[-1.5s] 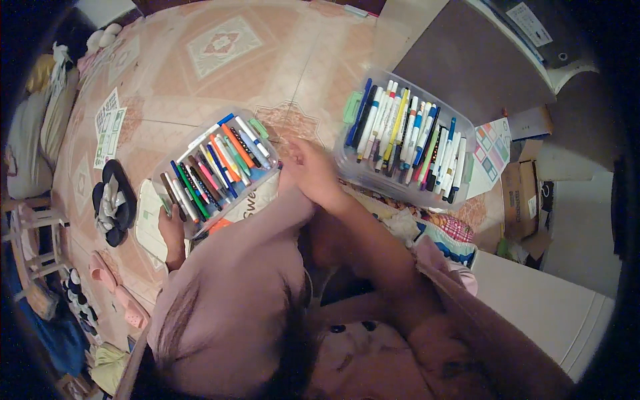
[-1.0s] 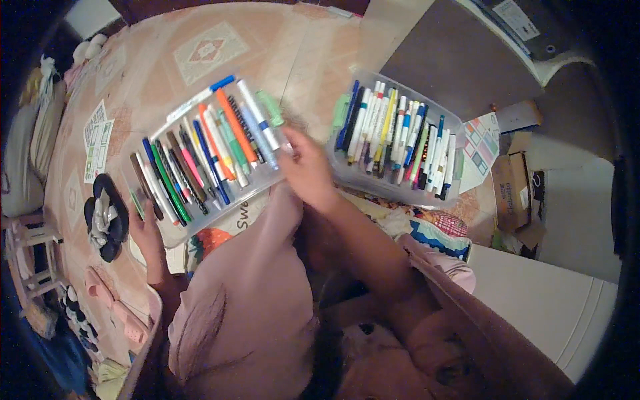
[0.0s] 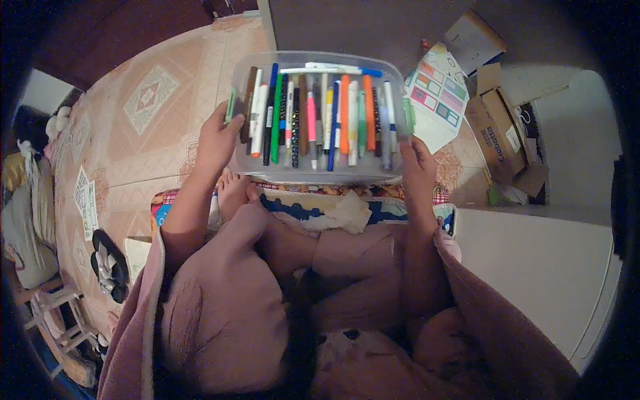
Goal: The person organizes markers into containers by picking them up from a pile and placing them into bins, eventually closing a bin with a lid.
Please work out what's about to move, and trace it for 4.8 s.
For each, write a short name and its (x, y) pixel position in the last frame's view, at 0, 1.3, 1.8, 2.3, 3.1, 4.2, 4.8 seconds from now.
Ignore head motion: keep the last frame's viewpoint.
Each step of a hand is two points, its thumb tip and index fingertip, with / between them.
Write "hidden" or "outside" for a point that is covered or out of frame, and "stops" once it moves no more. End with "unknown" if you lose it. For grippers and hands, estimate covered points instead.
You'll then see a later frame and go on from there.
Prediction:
right hand: (404, 143)/(404, 135) (410, 145)/(411, 132) (404, 145)/(406, 134) (410, 124)/(400, 119) (402, 128)/(398, 119) (395, 131)/(398, 117) (405, 130)/(407, 116)

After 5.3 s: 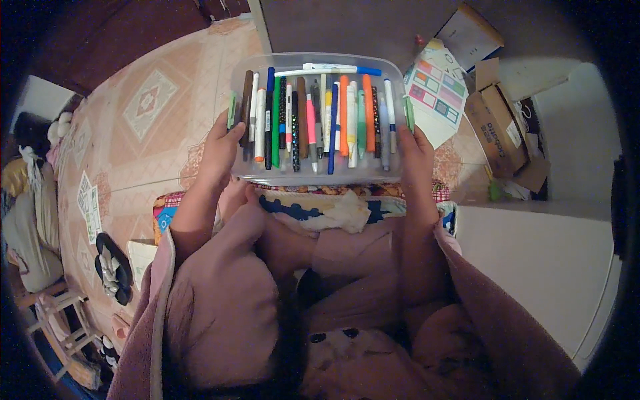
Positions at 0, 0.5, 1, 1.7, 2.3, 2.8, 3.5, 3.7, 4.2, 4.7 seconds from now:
clear plastic marker tray with green latches: (320, 117) (320, 117) (320, 118) (320, 118) (318, 118) (318, 118) (316, 117) (316, 116) (325, 115) (338, 107)
left hand: (245, 124)/(245, 108) (243, 127)/(243, 111) (242, 126)/(241, 113) (224, 114)/(236, 104) (238, 125)/(239, 105) (239, 129)/(239, 105) (243, 136)/(243, 122) (241, 132)/(244, 121) (252, 138)/(243, 114) (272, 114)/(276, 112)
right hand: (403, 128)/(402, 120) (406, 126)/(404, 120) (403, 127)/(403, 121) (408, 127)/(405, 124) (408, 128)/(406, 124) (409, 128)/(406, 124) (411, 129)/(408, 125) (409, 129)/(408, 123) (422, 128)/(426, 123) (430, 121)/(431, 121)

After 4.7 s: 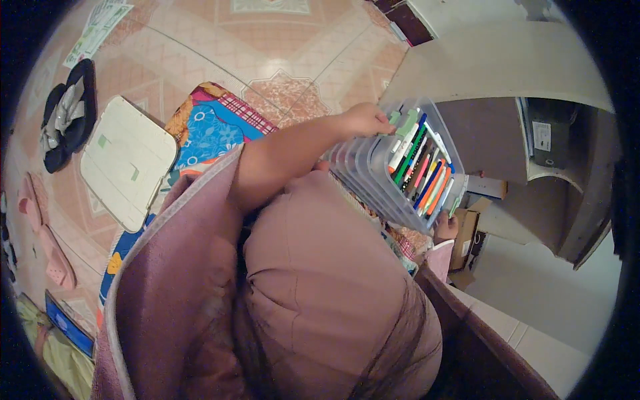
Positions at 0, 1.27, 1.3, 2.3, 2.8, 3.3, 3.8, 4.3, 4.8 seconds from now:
white lid with green handle: (127, 162) (127, 162) (127, 162) (127, 162) (127, 162) (129, 155) (189, 79) (469, 206) (468, 188)
left hand: (390, 132)/(386, 130) (383, 136)/(393, 120) (382, 135)/(392, 119) (401, 144)/(391, 126) (377, 146)/(371, 121) (172, 171)/(150, 145) (145, 113)/(141, 83) (409, 213)/(418, 212) (437, 126)/(428, 96)
right hand: (445, 212)/(444, 212) (445, 213)/(444, 216) (446, 212)/(445, 215) (446, 211)/(446, 218) (445, 209)/(446, 211) (450, 211)/(446, 211) (457, 220)/(458, 218) (482, 239)/(470, 212) (457, 224)/(461, 217)

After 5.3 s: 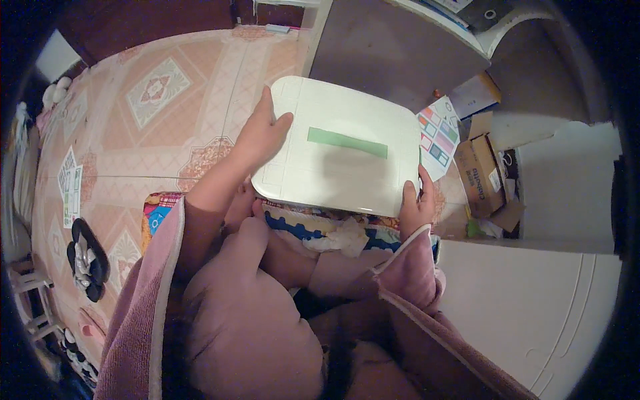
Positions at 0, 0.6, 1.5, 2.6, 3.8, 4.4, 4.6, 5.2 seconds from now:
left hand: (290, 117)/(263, 92) (290, 113)/(270, 88) (289, 113)/(280, 91) (275, 119)/(268, 104) (283, 130)/(278, 118) (274, 127)/(275, 119) stops
right hand: (410, 185)/(420, 168) (416, 173)/(423, 157) (416, 168)/(422, 153) (411, 169)/(418, 149) (415, 166)/(418, 155) (423, 163)/(412, 154) (424, 164)/(411, 156) (418, 161)/(415, 154)

